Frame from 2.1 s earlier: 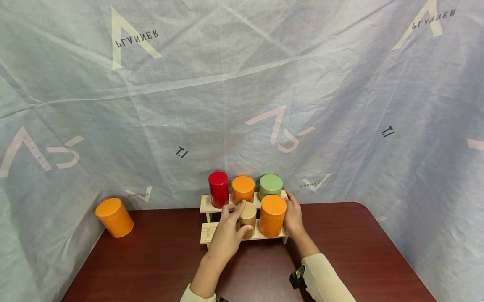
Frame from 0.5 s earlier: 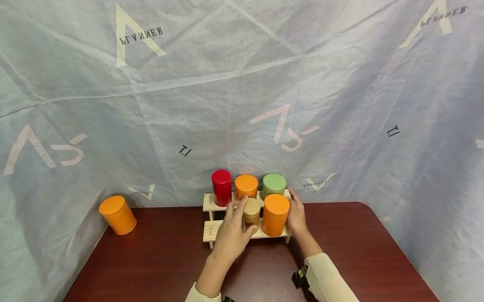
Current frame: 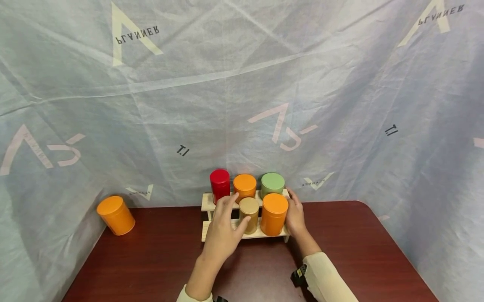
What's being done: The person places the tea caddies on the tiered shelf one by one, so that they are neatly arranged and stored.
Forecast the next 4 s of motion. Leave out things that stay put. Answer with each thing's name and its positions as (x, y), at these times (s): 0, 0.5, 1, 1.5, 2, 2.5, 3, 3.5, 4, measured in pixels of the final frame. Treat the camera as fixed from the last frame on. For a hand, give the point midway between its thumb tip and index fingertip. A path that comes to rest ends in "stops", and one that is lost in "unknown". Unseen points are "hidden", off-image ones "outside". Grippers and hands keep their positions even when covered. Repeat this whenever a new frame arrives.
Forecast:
left hand: (247, 206) (228, 199) (200, 194) (168, 192) (142, 196) (120, 203) (119, 207) (123, 211) (121, 213)

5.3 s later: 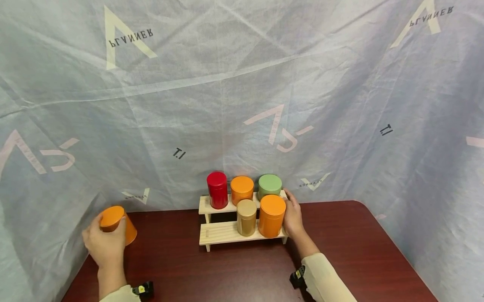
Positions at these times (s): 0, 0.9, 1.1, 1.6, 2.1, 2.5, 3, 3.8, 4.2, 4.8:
tall orange tea caddy: (119, 225) (124, 224) (125, 222) (130, 220) (132, 219) (136, 219) (152, 218) (167, 218) (173, 217) (184, 218)
left hand: (115, 217) (117, 215) (121, 214) (125, 207) (128, 210) (134, 209) (150, 205) (169, 205) (176, 208) (189, 207)

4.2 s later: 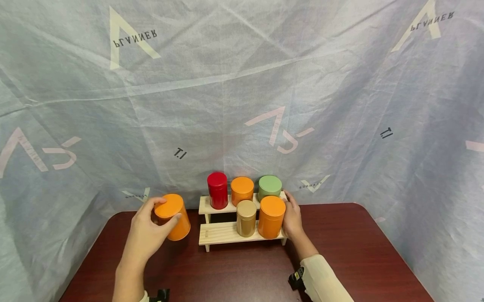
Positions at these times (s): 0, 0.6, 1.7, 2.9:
tall orange tea caddy: (173, 216) (185, 217) (210, 221) (218, 221)
left hand: (176, 207) (189, 207) (214, 215) (222, 217)

